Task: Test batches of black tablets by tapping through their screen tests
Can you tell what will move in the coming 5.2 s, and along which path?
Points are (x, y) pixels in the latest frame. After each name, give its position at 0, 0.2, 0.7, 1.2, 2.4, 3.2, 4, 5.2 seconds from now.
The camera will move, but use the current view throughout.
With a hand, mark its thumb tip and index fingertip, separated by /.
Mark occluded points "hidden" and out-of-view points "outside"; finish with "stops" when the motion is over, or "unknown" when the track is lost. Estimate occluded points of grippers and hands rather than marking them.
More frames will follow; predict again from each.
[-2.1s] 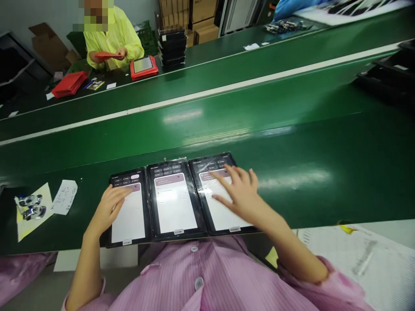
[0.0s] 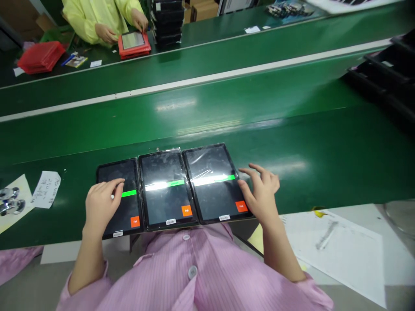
left hand: (122, 185)/(124, 181) (130, 173)/(129, 163) (132, 175)/(136, 173) (134, 176)/(135, 172) (170, 171)/(182, 165) (113, 186)/(110, 173) (98, 225)/(92, 215) (154, 226)/(147, 209)
right hand: (240, 179)/(236, 169) (237, 165)/(233, 158) (230, 161)/(231, 161) (229, 162)/(230, 157) (230, 161)/(229, 157) (230, 161)/(229, 157) (205, 224)/(203, 208) (205, 222)/(205, 212)

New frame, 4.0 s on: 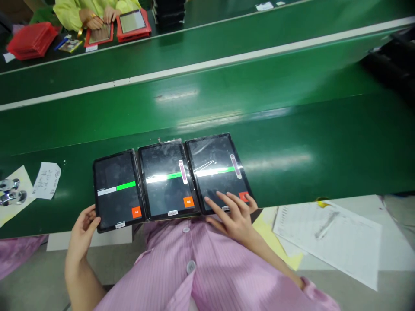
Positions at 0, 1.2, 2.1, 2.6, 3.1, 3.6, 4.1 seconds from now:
left hand: (101, 215)/(95, 206) (157, 216)/(149, 200) (156, 216)/(149, 200) (152, 218)/(157, 209) (152, 215)/(150, 206) (153, 215)/(152, 202) (135, 153)/(132, 149)
right hand: (208, 214)/(206, 199) (208, 213)/(207, 203) (210, 212)/(209, 203) (207, 211)/(212, 204) (207, 210)/(208, 203) (212, 213)/(219, 204) (233, 139)/(229, 135)

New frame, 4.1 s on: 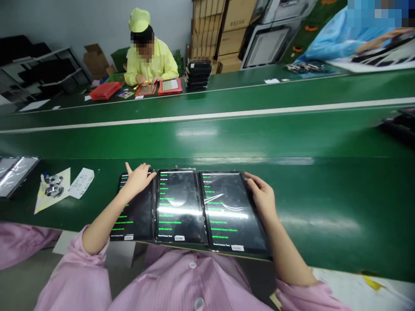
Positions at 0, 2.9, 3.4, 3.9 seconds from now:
tray of three black tablets: (180, 206) (185, 195) (185, 199) (182, 209)
left hand: (155, 173)/(152, 169) (201, 181)/(201, 173) (109, 173)/(125, 165) (113, 173)/(124, 165)

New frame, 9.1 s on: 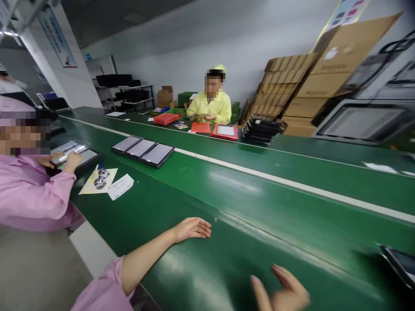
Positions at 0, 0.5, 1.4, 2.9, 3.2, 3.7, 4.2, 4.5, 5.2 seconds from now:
tray of three black tablets: (143, 149) (143, 149) (152, 151) (203, 238) (211, 264) stops
left hand: (201, 218)/(209, 227) (206, 212)/(216, 222) (160, 168)/(168, 166) (175, 301)/(185, 290) (168, 299)/(171, 287) (177, 296)/(175, 260) (176, 310)/(189, 268) (162, 261)/(150, 223) (198, 301)/(188, 256)
right hand: (250, 276)/(264, 263) (211, 244)/(213, 249) (211, 246)/(215, 256) outside/(271, 298) outside outside outside outside outside

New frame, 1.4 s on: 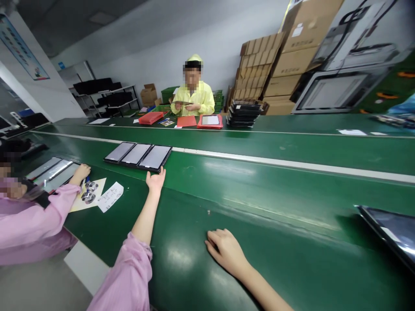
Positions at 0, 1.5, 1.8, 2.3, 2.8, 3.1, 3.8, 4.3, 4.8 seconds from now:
tray of three black tablets: (137, 155) (196, 234) (207, 258) stops
left hand: (149, 171)/(157, 167) (178, 304)/(186, 290) (172, 302)/(172, 291) (179, 298)/(173, 262) outside/(187, 268) (158, 267)/(142, 231) (196, 301)/(184, 255) (151, 259)/(142, 232) (173, 270)/(164, 240)
right hand: (207, 240)/(212, 248) (312, 294)/(268, 279) (340, 285)/(297, 287) outside/(250, 306) outside outside outside/(270, 304) outside/(289, 300) outside/(288, 293)

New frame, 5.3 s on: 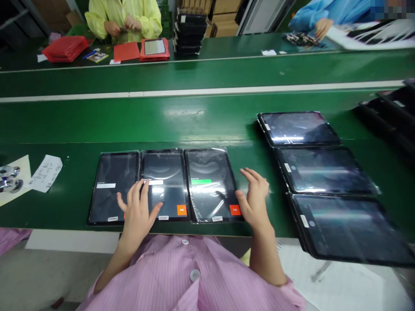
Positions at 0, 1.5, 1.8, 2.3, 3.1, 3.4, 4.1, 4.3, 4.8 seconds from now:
left hand: (158, 200)/(148, 181) (98, 179)/(97, 174) (137, 174)/(129, 170) (133, 186)/(125, 181) (127, 165)/(129, 161) (119, 167)/(120, 167) (140, 142)/(130, 156) (140, 139)/(129, 154) (188, 146)/(177, 154)
right hand: (237, 191)/(240, 171) (205, 174)/(202, 172) (166, 168)/(166, 158) (181, 171)/(182, 158) (177, 176)/(175, 160) (200, 160)/(196, 147) (255, 146)/(242, 153) (254, 144)/(238, 147) (232, 143)/(217, 147)

